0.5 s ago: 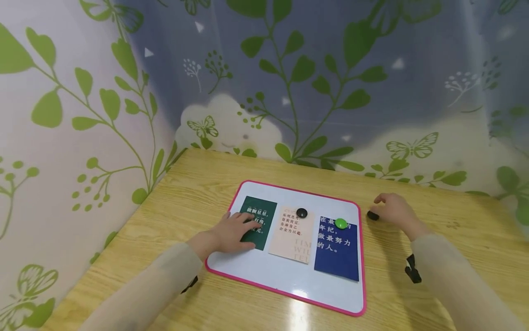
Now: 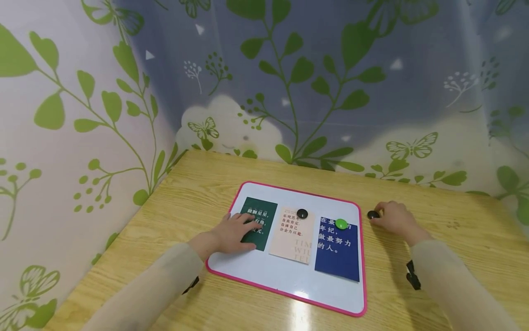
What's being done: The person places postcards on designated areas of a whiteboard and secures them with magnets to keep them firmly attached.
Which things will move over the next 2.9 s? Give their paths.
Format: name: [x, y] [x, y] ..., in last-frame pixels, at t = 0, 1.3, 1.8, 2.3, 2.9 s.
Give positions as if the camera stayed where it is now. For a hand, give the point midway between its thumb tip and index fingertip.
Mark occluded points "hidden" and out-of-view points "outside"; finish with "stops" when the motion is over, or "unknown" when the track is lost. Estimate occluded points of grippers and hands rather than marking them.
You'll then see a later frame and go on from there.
black round magnet: [374, 214] [336, 200] [284, 196] [265, 200] hidden
right hand: [368, 214] [332, 200] [283, 196] [263, 198] unknown

